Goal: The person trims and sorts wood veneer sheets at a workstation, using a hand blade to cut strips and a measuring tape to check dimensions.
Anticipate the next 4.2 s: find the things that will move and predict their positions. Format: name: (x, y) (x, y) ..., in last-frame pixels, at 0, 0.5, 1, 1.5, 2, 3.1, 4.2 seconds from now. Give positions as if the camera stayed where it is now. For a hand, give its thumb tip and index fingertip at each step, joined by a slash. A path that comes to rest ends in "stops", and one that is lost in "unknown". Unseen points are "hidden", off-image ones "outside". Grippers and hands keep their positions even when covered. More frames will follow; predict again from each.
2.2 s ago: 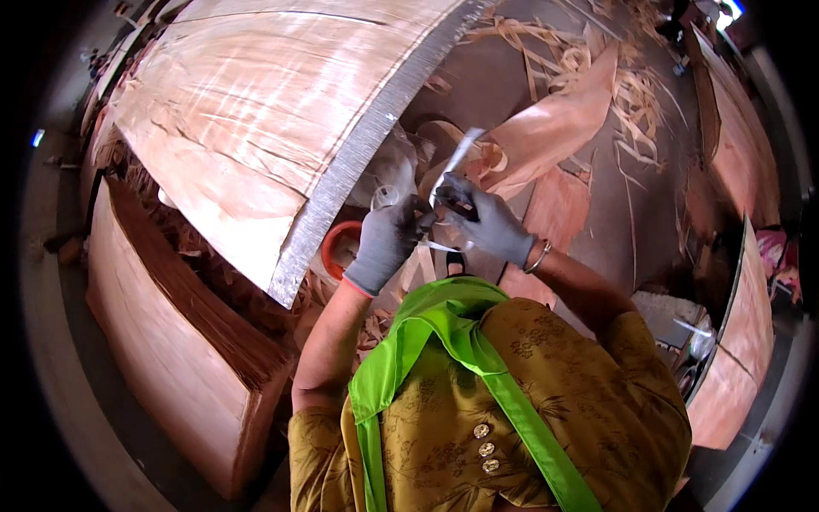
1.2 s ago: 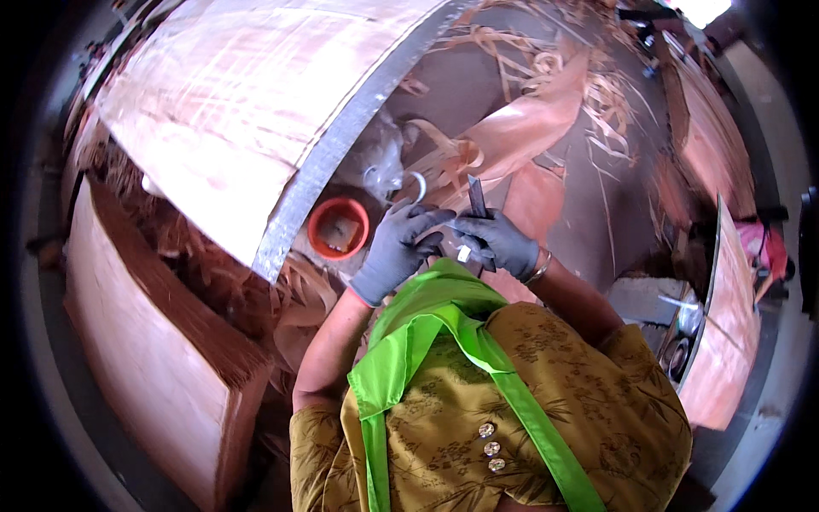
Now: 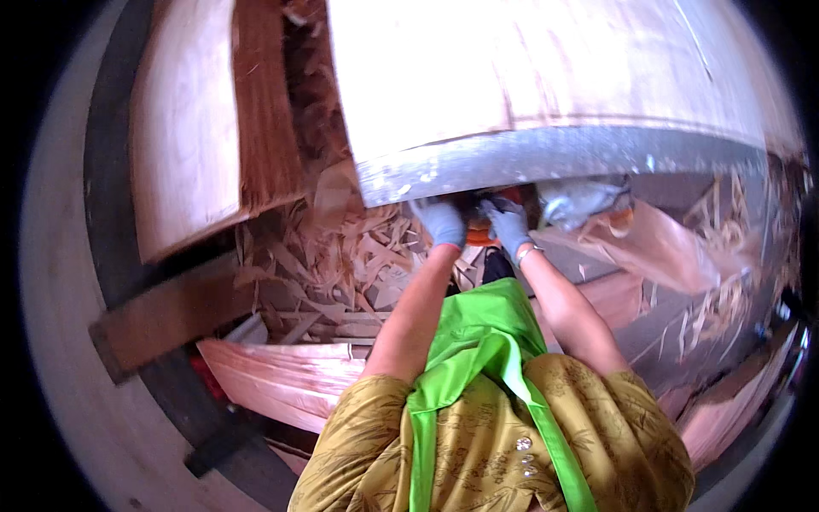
black hand blade: (493, 205) (502, 198) (423, 238) (477, 312) (566, 110) (532, 39) outside
white tape strip: (476, 205) (363, 253) (210, 401) (452, 313) (554, 183) (549, 122) (522, 88)
left hand: (464, 196)/(439, 177) (262, 312)/(259, 311) (224, 353)/(221, 355) (446, 316)/(437, 308) (478, 130)/(486, 115) (498, 78)/(499, 49) (462, 41)/(466, 17)
right hand: (484, 202)/(482, 203) (499, 191)/(498, 199) (433, 246)/(419, 243) (461, 320)/(462, 312) (546, 119)/(547, 125) (524, 57)/(531, 64) (480, 17)/(489, 24)

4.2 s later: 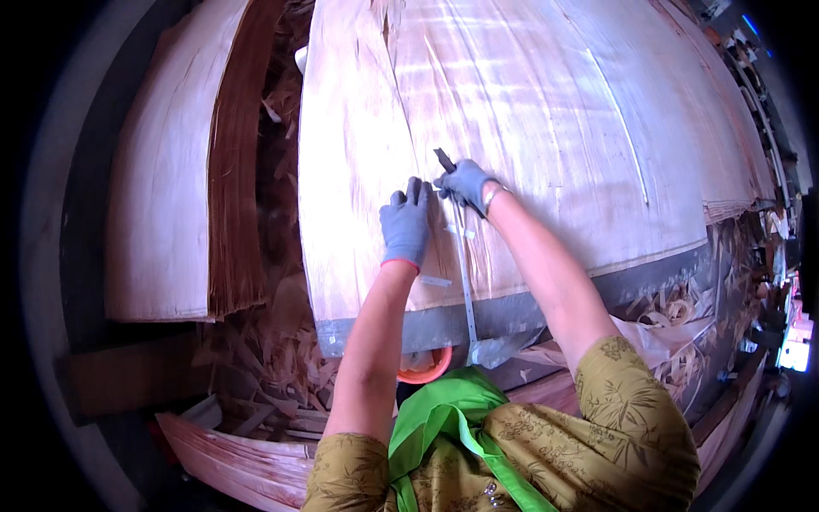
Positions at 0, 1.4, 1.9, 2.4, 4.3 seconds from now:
black hand blade: (447, 163) (259, 323) (276, 196) (416, 113) (400, 63)
white tape strip: (462, 256) (263, 373) (257, 243) (349, 145) (351, 74)
long tapered veneer strip: hidden hidden hidden (390, 32) outside
left hand: (416, 209)/(422, 183) (236, 323)/(250, 313) (227, 176)/(236, 165) (368, 98)/(391, 94) (411, 10)/(417, 12)
right hand: (434, 184)/(442, 190) (248, 331)/(254, 329) (256, 198)/(261, 204) (405, 104)/(397, 112) (399, 56)/(397, 58)

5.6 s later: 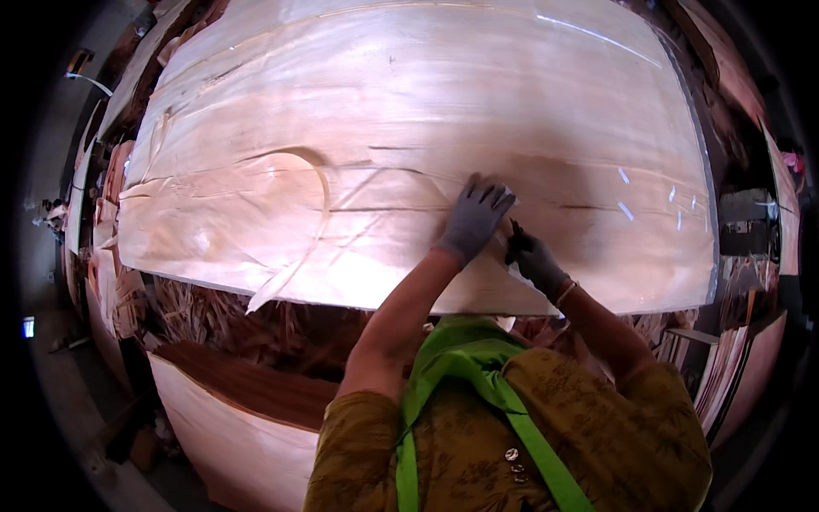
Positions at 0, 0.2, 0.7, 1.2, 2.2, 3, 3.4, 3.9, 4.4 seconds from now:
black hand blade: (517, 234) (477, 220) (380, 155) (362, 219) (413, 212) (396, 256) (427, 154) (417, 211) (518, 169)
white tape strip: (518, 275) (494, 268) (407, 244) (420, 266) (392, 270) (372, 287) (390, 236) (394, 249) (463, 233)
left hand: (497, 214)/(509, 200) (396, 215)/(402, 199) (343, 189)/(348, 169) (350, 187)/(365, 169) (368, 217)/(372, 202) (376, 224)/(399, 218) (378, 162)/(392, 140) (385, 176)/(412, 177) (482, 170)/(496, 162)
right hand: (508, 250)/(505, 251) (470, 233)/(469, 238) (364, 165)/(367, 173) (353, 223)/(355, 225) (395, 220)/(397, 223) (377, 256)/(375, 260) (406, 161)/(412, 157) (404, 211)/(406, 214) (496, 168)/(499, 171)

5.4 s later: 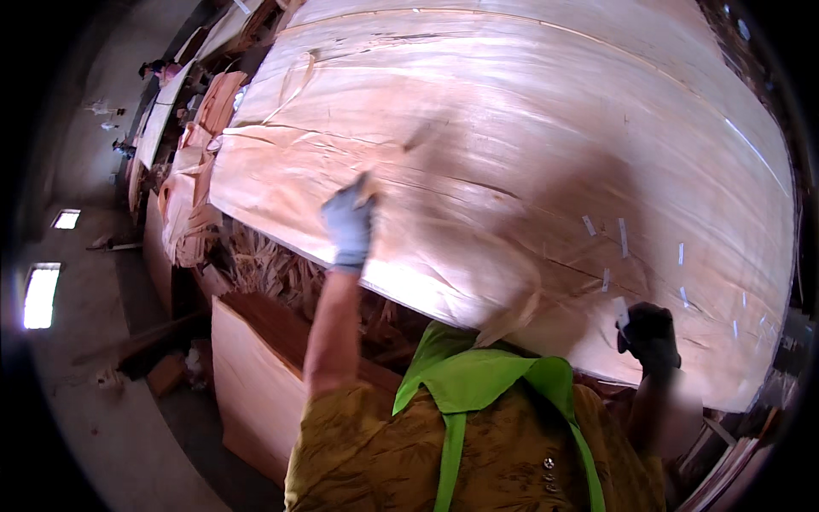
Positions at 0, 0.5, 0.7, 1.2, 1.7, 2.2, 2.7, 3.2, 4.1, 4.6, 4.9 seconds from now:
black hand blade: (630, 326) (444, 214) (435, 180) (445, 214) (545, 223) (428, 218) (372, 148) (356, 202) (254, 176) (242, 131) (251, 129)
white tape strip: (622, 314) (434, 258) (416, 231) (424, 248) (493, 257) (410, 203) (368, 191) (347, 201) (250, 178) (238, 134) (246, 133)
long tapered veneer strip: (371, 186) (284, 165) (274, 174) (274, 174) (274, 174) (274, 174) (274, 174) (274, 174) (274, 174) hidden hidden
left hand: (375, 198)/(368, 182) (265, 221)/(269, 213) (371, 202)/(382, 176) (401, 204)/(419, 191) (508, 214)/(523, 207) (387, 208)/(395, 196) (347, 168)/(357, 151) (306, 157)/(299, 130) (233, 174)/(234, 159) (238, 145)/(241, 136) (236, 133)/(234, 120)
right hand: (622, 332)/(622, 320) (430, 222)/(432, 227) (422, 189)/(424, 195) (430, 213)/(429, 221) (524, 222)/(526, 223) (422, 216)/(425, 220) (359, 160)/(363, 167) (346, 204)/(348, 206) (249, 181)/(252, 184) (238, 135)/(239, 140) (246, 133)/(246, 138)

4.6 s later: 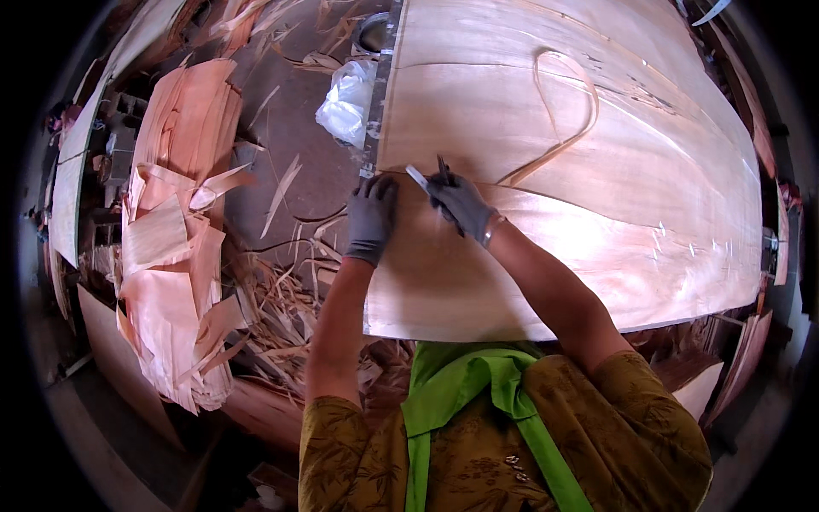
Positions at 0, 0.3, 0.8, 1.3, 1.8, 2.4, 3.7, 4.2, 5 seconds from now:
black hand blade: (445, 175) (445, 168) (447, 179) (423, 206) (588, 216) (564, 243) (470, 69) (475, 72) (460, 67)
white tape strip: (421, 180) (424, 177) (428, 191) (507, 201) (572, 212) (559, 222) (448, 71) (452, 74) (439, 72)
left hand: (393, 202)/(391, 182) (397, 176)/(398, 147) (399, 184)/(416, 167) (403, 192)/(415, 177) (553, 213)/(575, 202) (555, 203)/(567, 189) (415, 84)/(419, 63) (387, 87)/(383, 80) (388, 72)/(375, 60)
right hand: (428, 184)/(431, 196) (424, 176)/(427, 187) (424, 182)/(429, 195) (409, 205)/(406, 208) (574, 219)/(571, 221) (554, 230)/(551, 235) (451, 74)/(455, 81) (459, 76)/(459, 80) (438, 66)/(442, 71)

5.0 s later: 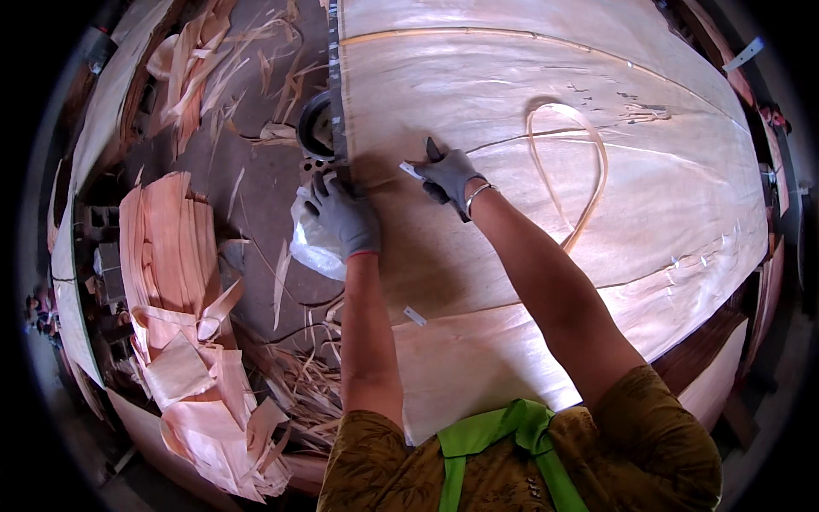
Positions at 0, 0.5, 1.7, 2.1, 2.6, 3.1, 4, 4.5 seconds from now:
black hand blade: (435, 155) (436, 169) (589, 189) (590, 207) (600, 184) (650, 251) (688, 323) (729, 278)
white tape strip: (412, 169) hidden (581, 172) (575, 181) hidden hidden hidden hidden
large cracked veneer sheet: (537, 186) (537, 186) (537, 186) (537, 186) (537, 186) (537, 186) (699, 230) (722, 252)
thin looped veneer strip: (584, 119) (584, 119) (584, 119) (592, 151) (588, 144) (692, 370) hidden hidden
long bamboo pole: (557, 41) (557, 41) (558, 40) (593, 63) (664, 130) (692, 231) (701, 238) (695, 200)
left hand: (353, 183)/(332, 171) (419, 189)/(425, 165) (381, 35)/(372, 12) (433, 58)/(445, 46) (422, 255)/(444, 230) (567, 360)/(581, 345) (622, 359)/(621, 346) (671, 294)/(668, 292)
right hand: (409, 164)/(415, 163) (431, 171)/(431, 163) (576, 175)/(582, 175) (583, 195)/(587, 193) (600, 184)/(594, 184) (676, 385)/(673, 379) (688, 317)/(682, 318) (729, 270)/(729, 266)

